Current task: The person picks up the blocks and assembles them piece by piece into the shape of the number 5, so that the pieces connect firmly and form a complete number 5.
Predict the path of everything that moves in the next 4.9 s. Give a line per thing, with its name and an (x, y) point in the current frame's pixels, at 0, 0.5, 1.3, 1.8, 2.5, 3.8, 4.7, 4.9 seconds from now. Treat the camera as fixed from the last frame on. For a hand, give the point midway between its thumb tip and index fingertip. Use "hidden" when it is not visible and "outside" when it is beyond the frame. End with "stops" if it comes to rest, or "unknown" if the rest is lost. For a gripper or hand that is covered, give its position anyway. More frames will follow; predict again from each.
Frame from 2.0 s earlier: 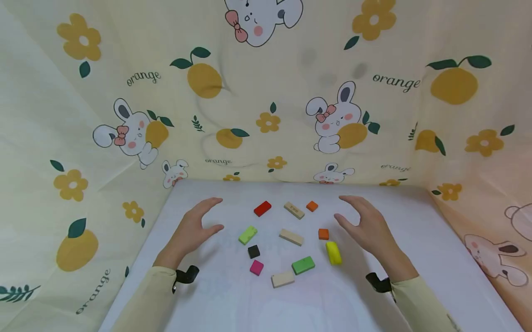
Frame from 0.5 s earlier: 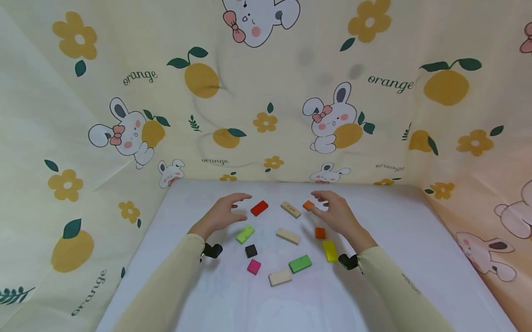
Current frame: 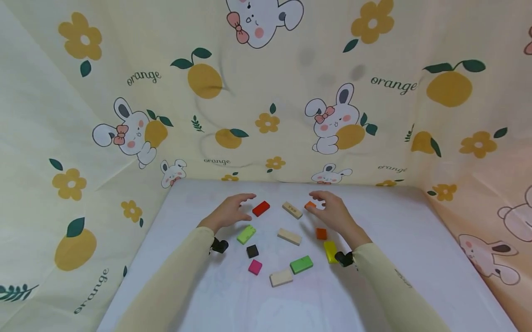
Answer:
wooden block with printed characters: (293, 210) (293, 210) (293, 210) (292, 209) (289, 210) (282, 207) stops
left hand: (259, 206) (263, 208) (269, 209) (270, 211) (271, 209) (280, 210) stops
right hand: (312, 201) (309, 203) (302, 205) (299, 210) (299, 210) (291, 206) stops

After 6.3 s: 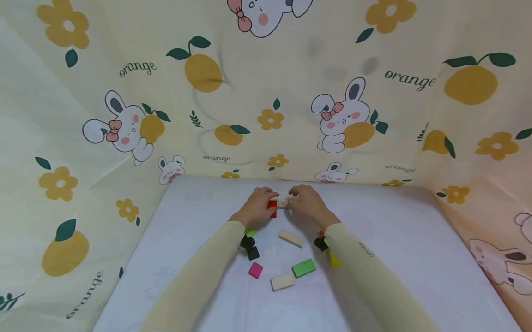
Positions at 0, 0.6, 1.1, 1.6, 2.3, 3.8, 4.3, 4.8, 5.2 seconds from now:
small orange square block: hidden (313, 207) (313, 204) (310, 200) (302, 203) (302, 205) (302, 206) (301, 206) hidden
left hand: (283, 203) (290, 210) (290, 211) (289, 210) (287, 211) (289, 211) (291, 210) (269, 206) (254, 232)
right hand: (295, 197) (318, 198) (315, 205) (312, 201) (304, 205) (303, 206) (309, 201) (308, 198) (292, 205)

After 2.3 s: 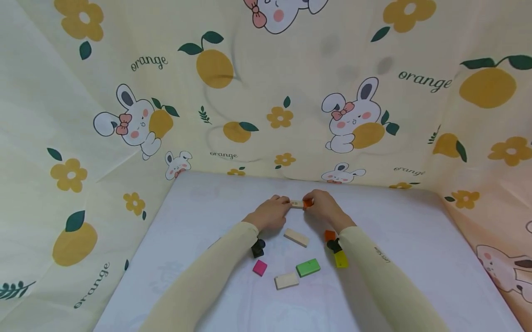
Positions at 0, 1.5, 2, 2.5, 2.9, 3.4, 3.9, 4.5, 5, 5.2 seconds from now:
lime green rectangular block: (257, 232) (257, 232) (257, 232) (257, 232) (257, 232) (253, 234) (254, 232) (269, 225) (276, 223) (276, 223)
left hand: (293, 210) (295, 210) (297, 209) (275, 205) (260, 231) (260, 234) (263, 232) (279, 226) (286, 224) (286, 224)
right hand: (310, 205) (309, 206) (315, 201) (314, 198) (298, 204) (298, 209) stops

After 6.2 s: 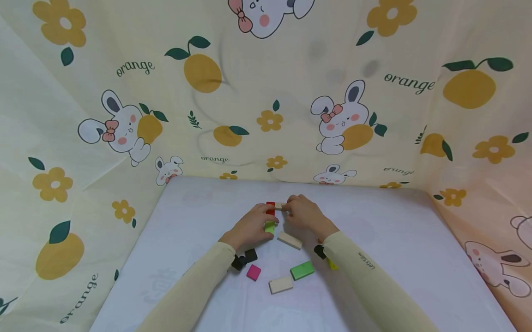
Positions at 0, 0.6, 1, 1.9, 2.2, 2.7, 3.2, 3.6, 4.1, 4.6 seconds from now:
plain long wooden block: (289, 241) (289, 241) (289, 241) (289, 241) (289, 241) (289, 241) (289, 241) (284, 236) (283, 236) (279, 231)
right hand: (289, 212) (290, 212) (290, 212) (289, 213) (289, 212) (293, 210) (292, 230) (290, 237) (289, 235) (286, 231)

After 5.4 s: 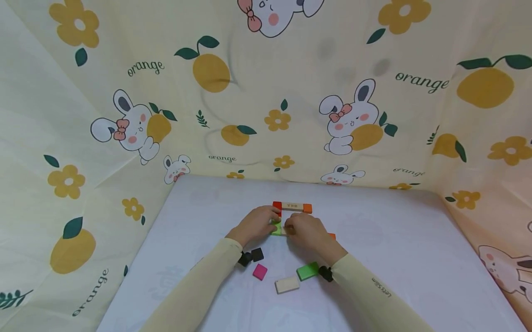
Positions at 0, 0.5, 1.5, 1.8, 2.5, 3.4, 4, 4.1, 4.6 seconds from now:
left hand: (283, 225) (283, 225) (285, 221) (284, 222) (287, 218) (296, 244) stops
right hand: (291, 232) (291, 232) (291, 232) (291, 232) (299, 222) (334, 235) (331, 240) (331, 240) (326, 235)

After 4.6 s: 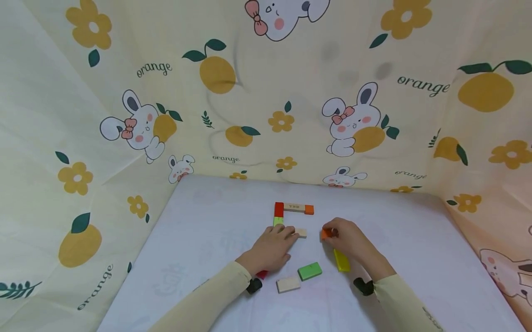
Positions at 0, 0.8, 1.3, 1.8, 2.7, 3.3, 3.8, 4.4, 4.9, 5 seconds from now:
small orange square block: (326, 234) (313, 232) stops
right hand: (327, 236) (315, 233) (313, 235) (312, 235) (311, 234) (321, 229) (337, 237) (342, 256) (342, 260) (342, 261)

